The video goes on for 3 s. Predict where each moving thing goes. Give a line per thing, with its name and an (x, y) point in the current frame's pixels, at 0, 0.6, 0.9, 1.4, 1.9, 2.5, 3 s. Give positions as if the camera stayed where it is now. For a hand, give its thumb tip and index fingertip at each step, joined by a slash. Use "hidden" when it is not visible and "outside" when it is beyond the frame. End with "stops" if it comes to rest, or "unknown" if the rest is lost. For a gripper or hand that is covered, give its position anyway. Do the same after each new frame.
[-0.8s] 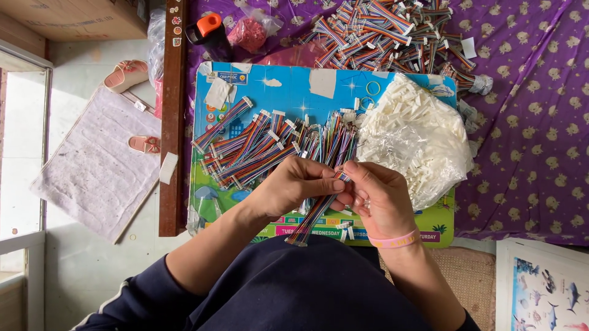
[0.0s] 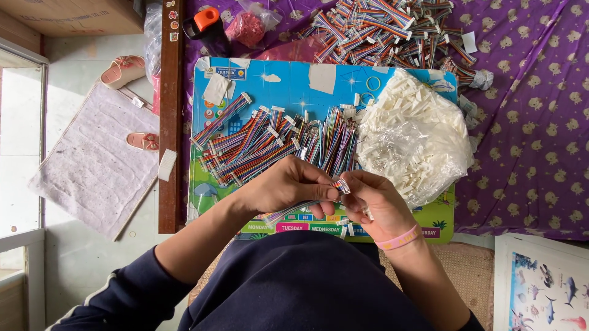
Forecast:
multicolored ribbon cable with white connector: (304, 201) (287, 200) (284, 200) (281, 198) (281, 200) (293, 199) (306, 186)
left hand: (336, 196)/(339, 201) (331, 204)/(329, 205) (329, 202)/(329, 203) (327, 200)/(327, 202) (325, 199)/(325, 202) (317, 196)/(314, 211) (325, 188)/(312, 204)
right hand: (346, 181)/(338, 182) (349, 196)/(337, 186) (348, 196)/(336, 184) (344, 193)/(334, 184) (339, 194)/(334, 187) (329, 195)/(327, 190) (335, 189)/(333, 183)

